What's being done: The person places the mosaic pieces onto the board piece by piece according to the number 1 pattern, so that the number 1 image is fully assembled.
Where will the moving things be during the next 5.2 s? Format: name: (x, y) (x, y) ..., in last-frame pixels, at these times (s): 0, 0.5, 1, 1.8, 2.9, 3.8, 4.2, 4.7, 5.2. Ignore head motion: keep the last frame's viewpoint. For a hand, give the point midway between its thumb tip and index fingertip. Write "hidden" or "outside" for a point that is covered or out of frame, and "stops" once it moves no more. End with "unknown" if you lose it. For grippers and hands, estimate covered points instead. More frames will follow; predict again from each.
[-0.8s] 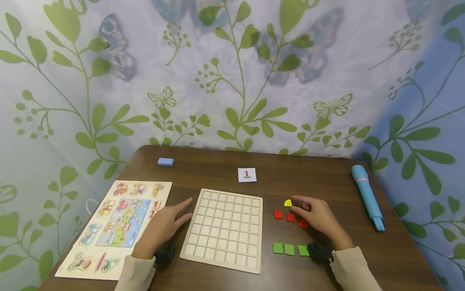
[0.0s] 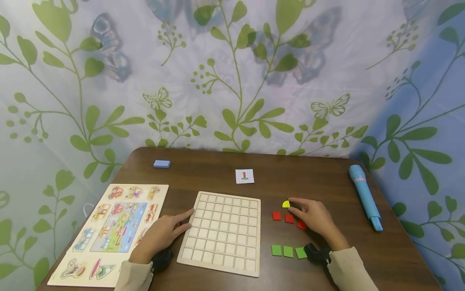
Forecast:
yellow quarter-circle mosaic piece: (286, 205) (286, 205) (286, 205) (283, 202) (256, 197) (230, 204) (223, 208) stops
right hand: (292, 206) (292, 206) (292, 207) (290, 205) (263, 199) (235, 205) (228, 208) stops

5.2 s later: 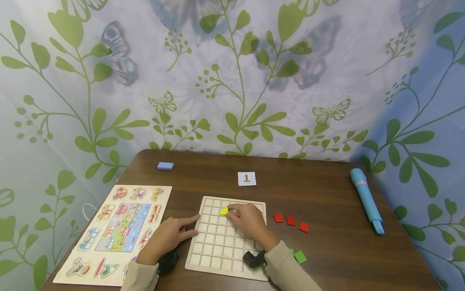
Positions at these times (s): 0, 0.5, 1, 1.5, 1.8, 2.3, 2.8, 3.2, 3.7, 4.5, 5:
right hand: (229, 212) (229, 212) (229, 213) (232, 210) (239, 204) (255, 206) (273, 214) (286, 216) stops

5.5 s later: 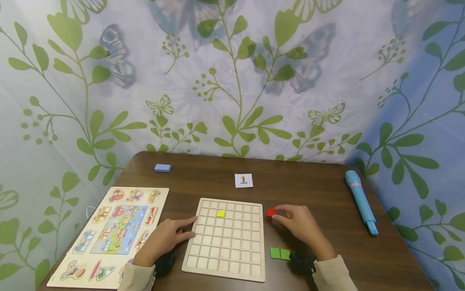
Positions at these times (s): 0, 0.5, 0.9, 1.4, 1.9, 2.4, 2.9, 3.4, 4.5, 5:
red square mosaic piece: (271, 212) (254, 211) (242, 215) (234, 215) (230, 213) stops
right hand: (277, 216) (260, 214) (247, 218) (239, 217) (235, 215) (234, 216) (235, 216) (235, 216) (274, 206) (299, 216)

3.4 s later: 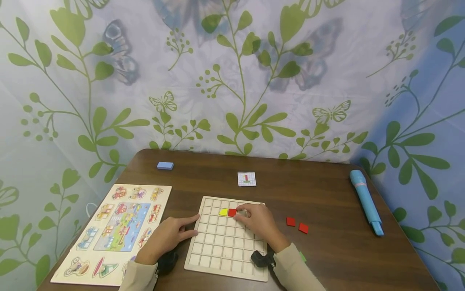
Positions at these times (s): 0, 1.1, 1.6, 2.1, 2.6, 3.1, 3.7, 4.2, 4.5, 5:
red square mosaic piece: (303, 228) (303, 228) (303, 228) (303, 227) (304, 227) (303, 227) (305, 217) (282, 215) (270, 217) (247, 218)
right hand: (238, 215) (278, 205) (303, 216) (309, 229) (309, 230) (310, 230) (311, 221) (287, 220) (274, 221) (253, 221)

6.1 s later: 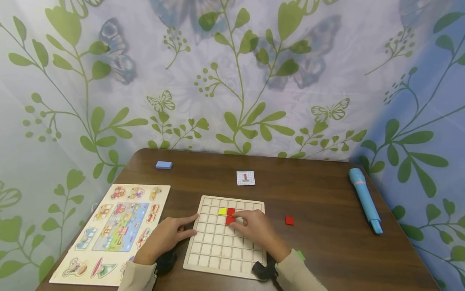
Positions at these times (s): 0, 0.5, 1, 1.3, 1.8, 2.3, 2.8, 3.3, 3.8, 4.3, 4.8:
right hand: (233, 222) (234, 222) (234, 222) (233, 222) (234, 221) (251, 213) (285, 215) (297, 218) (294, 221) stops

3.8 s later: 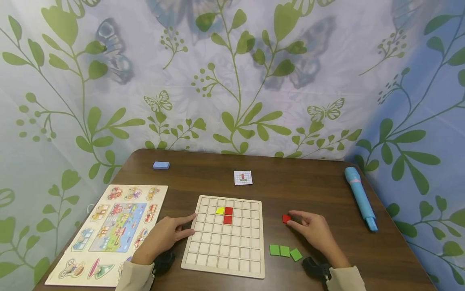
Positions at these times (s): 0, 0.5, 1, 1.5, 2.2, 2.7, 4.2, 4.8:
red square mosaic piece: (286, 218) (286, 218) (286, 218) (287, 217) (277, 212) (262, 218) (227, 229) (227, 229)
right hand: (291, 219) (291, 221) (291, 221) (291, 220) (280, 215) (265, 222) (230, 231) (229, 230)

